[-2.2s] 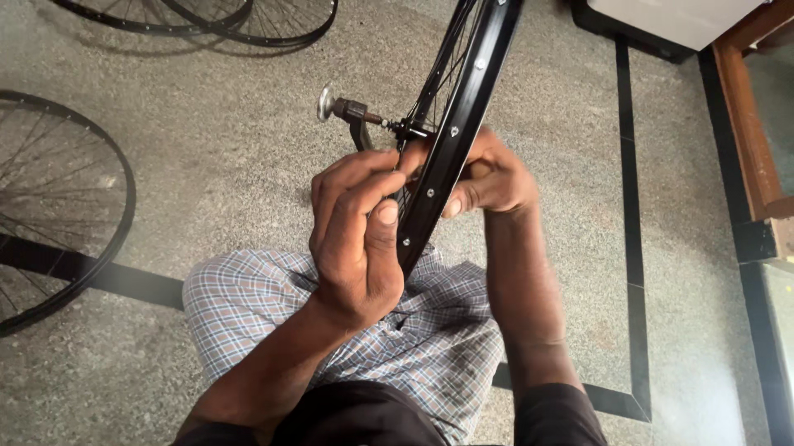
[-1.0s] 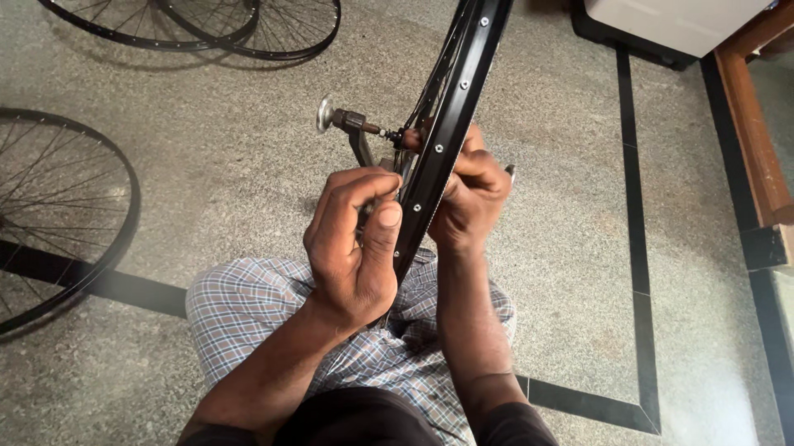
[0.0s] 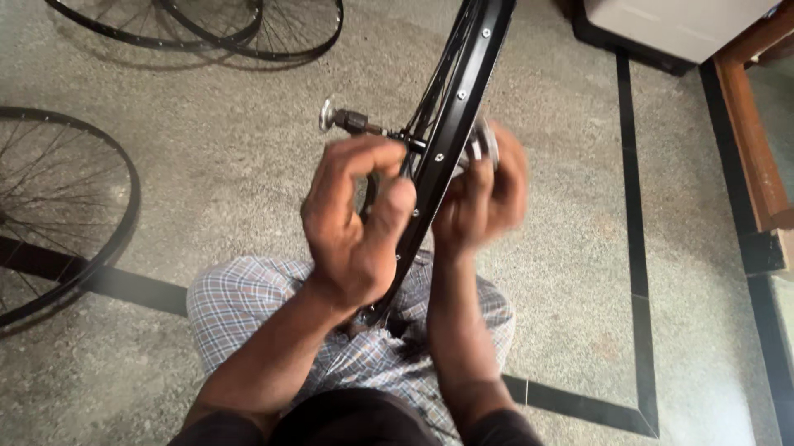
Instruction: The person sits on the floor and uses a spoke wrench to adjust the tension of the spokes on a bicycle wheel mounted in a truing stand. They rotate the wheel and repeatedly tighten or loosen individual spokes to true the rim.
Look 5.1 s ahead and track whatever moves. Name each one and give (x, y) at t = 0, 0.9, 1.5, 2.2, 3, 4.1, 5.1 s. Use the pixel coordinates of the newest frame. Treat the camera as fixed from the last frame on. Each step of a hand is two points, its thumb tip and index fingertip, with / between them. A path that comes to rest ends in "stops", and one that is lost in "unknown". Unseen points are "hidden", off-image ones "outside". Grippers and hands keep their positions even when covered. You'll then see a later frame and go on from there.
small round metal spoke wrench: (481, 142) (480, 125) (479, 113) hidden hidden hidden hidden
left hand: (405, 192)/(396, 163) (414, 220)/(406, 186) (396, 183)/(403, 159) (402, 227)/(400, 194) (395, 209)/(394, 178) (397, 198)/(409, 185) (391, 180)/(398, 155)
right hand: (476, 161)/(468, 143) (459, 159)/(435, 140) (482, 134)/(470, 120) (437, 188)/(428, 167) (445, 147)/(425, 142) (482, 77)/(455, 75) (435, 184)/(427, 162)

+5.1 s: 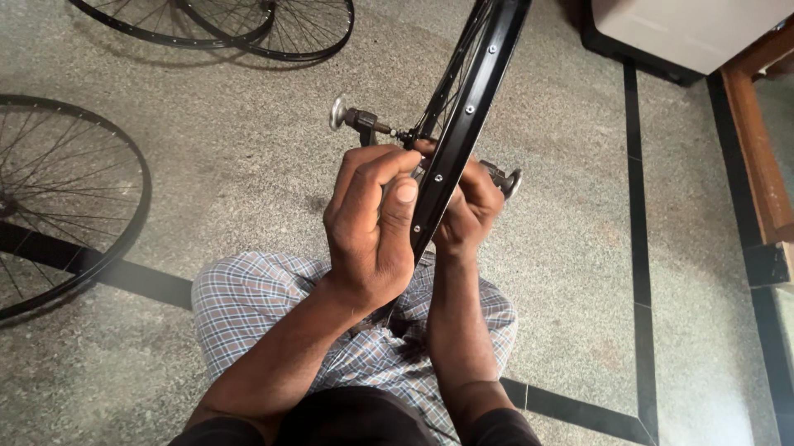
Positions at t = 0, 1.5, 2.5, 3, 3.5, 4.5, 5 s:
black spoked bicycle wheel: (453, 139) (429, 204) (410, 213) stops
left hand: (404, 182)/(411, 157) (460, 134)/(468, 152) (343, 266)/(343, 276) (364, 291)/(369, 273) (369, 295)/(371, 270) (377, 302)/(376, 270) (383, 307)/(382, 288)
right hand: (445, 187)/(438, 165) (425, 270)/(423, 266) (420, 228)/(421, 226) stops

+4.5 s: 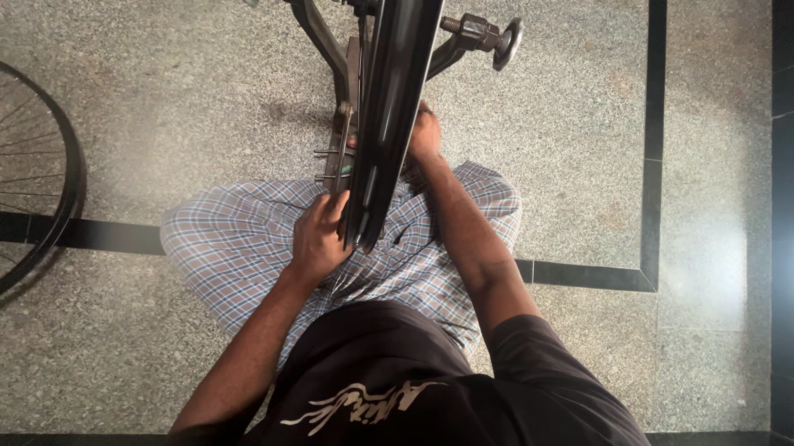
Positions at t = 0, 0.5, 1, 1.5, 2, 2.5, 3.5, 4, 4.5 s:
black spoked bicycle wheel: (392, 99) (385, 99) (388, 104) (379, 99) (381, 98) (355, 104) (400, 34) (398, 34) (387, 16)
left hand: (355, 221)/(346, 188) (363, 224)/(358, 207) (351, 254)/(333, 219) (353, 238)/(351, 234) (358, 225)/(357, 215) (350, 226)/(347, 218) (354, 225)/(333, 155) (351, 216)/(329, 148) (347, 226)/(329, 166)
right hand: (400, 118)/(401, 111) (399, 114)/(400, 112) (399, 115)/(399, 109) (393, 113)/(400, 111) (392, 110)/(401, 106) (418, 135)/(422, 120) (394, 140)/(349, 56) (319, 105)/(389, 97) (391, 110)/(399, 90)

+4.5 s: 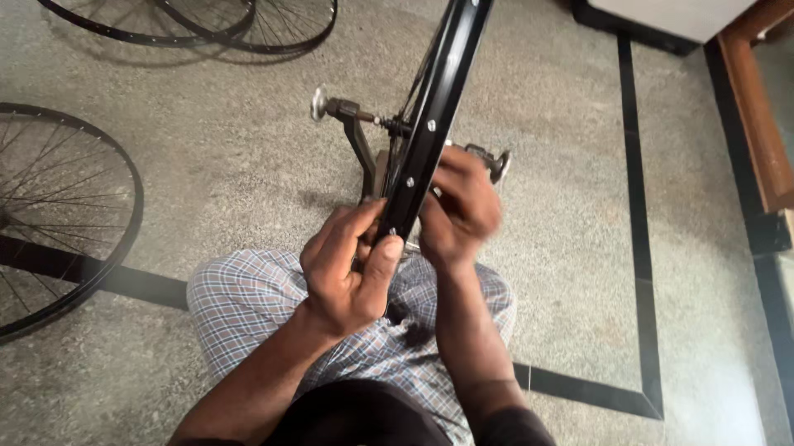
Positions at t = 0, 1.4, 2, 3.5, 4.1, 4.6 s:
black spoked bicycle wheel: (427, 129) (434, 143) (425, 144) stops
small round metal spoke wrench: (435, 190) (455, 159) (433, 188) (425, 211) (427, 205) (429, 201)
left hand: (391, 237)/(385, 200) (388, 203)/(406, 176) (412, 190)/(409, 147) (385, 201)/(398, 158) (405, 204)/(394, 157) (385, 197)/(397, 157)
right hand: (422, 183)/(428, 171) (443, 167)/(445, 156) (434, 201)/(425, 182) (413, 218)/(415, 193) (422, 194)/(411, 180) (422, 209)/(421, 187)

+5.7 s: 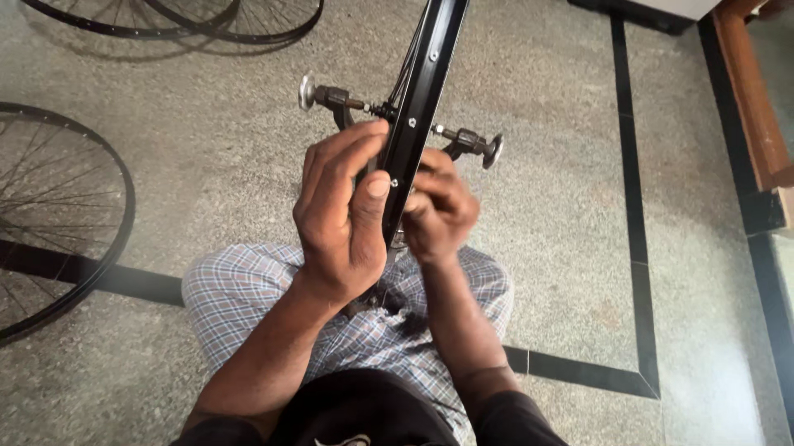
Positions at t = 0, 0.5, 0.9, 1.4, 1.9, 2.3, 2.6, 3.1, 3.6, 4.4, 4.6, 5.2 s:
black spoked bicycle wheel: (409, 124) (415, 136) (400, 175) (392, 195) (384, 194) (373, 195) stops
small round metal spoke wrench: hidden hidden (458, 225) (423, 251) (412, 252) (411, 252) (411, 254) (425, 255) (426, 254) (416, 275) (413, 278) (402, 277)
left hand: (382, 178)/(382, 141) (414, 172)/(398, 110) unknown
right hand: (409, 205)/(407, 181) (428, 194)/(418, 177) (475, 226)/(465, 225) (436, 238)/(432, 239) (420, 246)/(417, 249) (420, 247)/(416, 249) (422, 248)/(418, 250) (435, 251)/(432, 247) (434, 251)/(431, 247) (422, 274)/(423, 263) (417, 278)/(416, 268) (408, 279)/(403, 273)

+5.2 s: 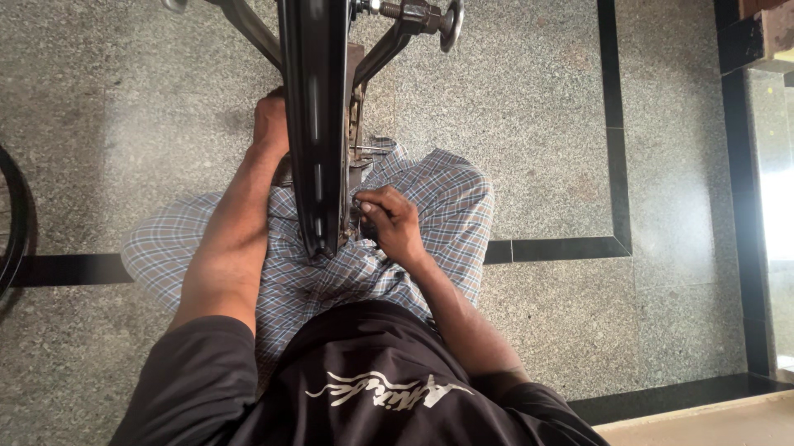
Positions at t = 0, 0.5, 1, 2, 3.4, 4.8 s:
black spoked bicycle wheel: (316, 102) (318, 101) (322, 101) (319, 104) (305, 68) (284, 60)
small round metal spoke wrench: (359, 203) (351, 227) (351, 228) (353, 228) (333, 194) hidden
left hand: (303, 104)/(300, 110) (303, 107)/(299, 110) (302, 100)/(301, 109) (307, 103)/(303, 105) (330, 217)/(273, 170) (363, 245)/(211, 99)
right hand: (366, 205)/(358, 198) (351, 220)/(347, 209) (345, 227)/(344, 209) (328, 268)/(343, 243) (323, 150)/(318, 139) (317, 132)/(306, 75)

